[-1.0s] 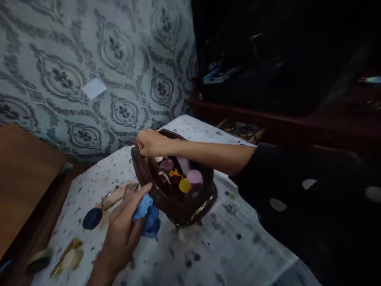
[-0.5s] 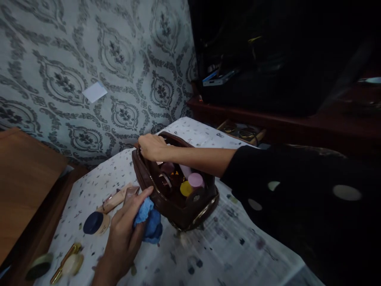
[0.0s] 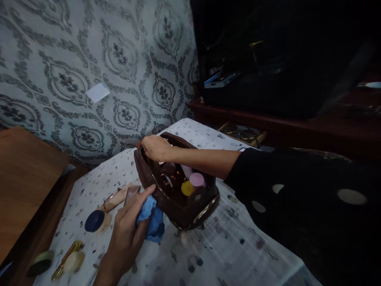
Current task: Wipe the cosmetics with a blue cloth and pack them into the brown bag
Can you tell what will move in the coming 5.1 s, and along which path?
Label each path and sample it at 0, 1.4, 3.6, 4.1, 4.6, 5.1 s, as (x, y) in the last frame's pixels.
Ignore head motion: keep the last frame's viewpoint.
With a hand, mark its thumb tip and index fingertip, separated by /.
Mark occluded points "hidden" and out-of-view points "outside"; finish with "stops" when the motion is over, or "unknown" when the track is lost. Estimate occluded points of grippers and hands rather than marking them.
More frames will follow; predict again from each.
blue cloth: (151, 218) (152, 216) (154, 221) (155, 221) (157, 225) (134, 259)
left hand: (146, 209)/(154, 189) (151, 207)/(155, 182) (149, 210)/(152, 185) (152, 211)/(154, 184) (155, 225)/(149, 190) (128, 261)/(135, 240)
right hand: (149, 150)/(144, 150) (152, 152)/(144, 153) (156, 166)/(154, 169) (164, 169)/(163, 174) unknown

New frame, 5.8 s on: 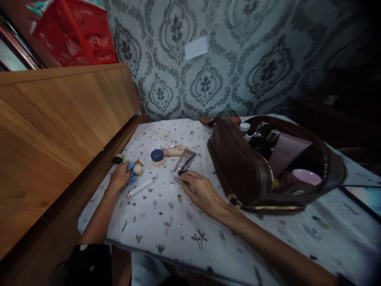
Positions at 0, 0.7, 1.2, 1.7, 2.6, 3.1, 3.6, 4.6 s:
blue cloth: (131, 172) (136, 158) (136, 172) (149, 186) (188, 181) (177, 179) (179, 180) (184, 183)
slim white cosmetic tube: (141, 188) (141, 188) (141, 188) (154, 180) (171, 181) (182, 182) (185, 178) (190, 184)
slim gold cosmetic tube: (136, 163) (139, 156) stops
round black compact: (183, 173) (186, 175) (186, 175) (187, 176) (195, 176) (200, 177) stops
left hand: (128, 167)/(131, 163) (138, 153)/(140, 154) (146, 160)/(143, 163) (150, 189)/(151, 186) (194, 161)/(184, 162) (183, 158)/(176, 159) unknown
right hand: (182, 183)/(176, 183) (192, 171)/(186, 167) (190, 171)/(188, 167) (185, 176)/(181, 174) (193, 181)/(188, 175) (193, 186)/(189, 178) (196, 185)/(192, 178) (199, 180)/(195, 181)

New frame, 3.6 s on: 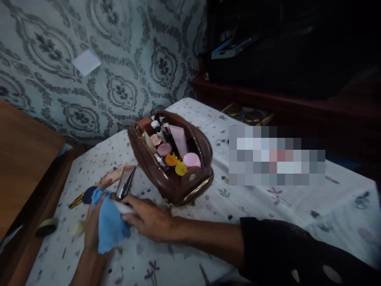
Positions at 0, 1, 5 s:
blue cloth: (110, 219) (112, 222) (105, 181)
slim white cosmetic tube: (122, 207) (124, 214) (129, 143)
right hand: (121, 218)/(118, 210) (112, 218)/(121, 213) (132, 132)/(130, 131)

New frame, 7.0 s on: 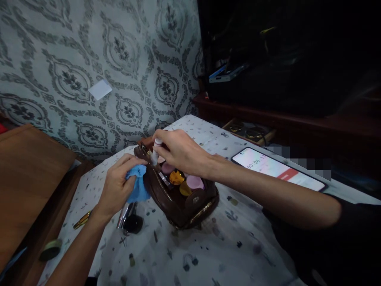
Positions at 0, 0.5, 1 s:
slim white cosmetic tube: (156, 151) (152, 155) (153, 161)
right hand: (156, 145)/(154, 147) (153, 161)/(150, 154) (152, 165)/(150, 161)

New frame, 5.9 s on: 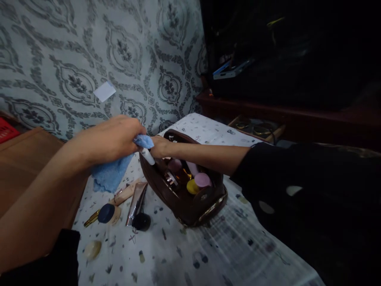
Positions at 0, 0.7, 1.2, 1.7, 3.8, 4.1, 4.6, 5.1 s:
blue cloth: (116, 169) (125, 181) (126, 186) (135, 178) (140, 191) (136, 195) (136, 194) (140, 195)
slim beige cosmetic stick: hidden hidden hidden (148, 128) (167, 156) hidden hidden hidden
left hand: (134, 146)/(134, 150) (141, 152)/(141, 157) (139, 155)/(141, 161) (146, 153)/(148, 152) (152, 173)/(171, 180) (152, 173)/(170, 182) (152, 171)/(162, 179) (139, 177)/(147, 167)

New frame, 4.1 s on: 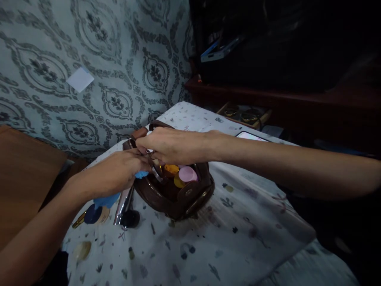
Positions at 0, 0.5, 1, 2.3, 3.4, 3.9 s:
blue cloth: (116, 195) (116, 194) (121, 195) (96, 240) (95, 208) (107, 189)
left hand: (133, 169)/(154, 178) (133, 168)/(146, 175) (119, 175)/(128, 164) (92, 211)/(96, 207) (105, 186)/(105, 184) (116, 185)/(116, 180)
right hand: (157, 159)/(150, 161) (154, 161)/(147, 164) (160, 159)/(151, 162) (140, 257)/(135, 265) (135, 225)/(126, 216) (131, 227)/(122, 213)

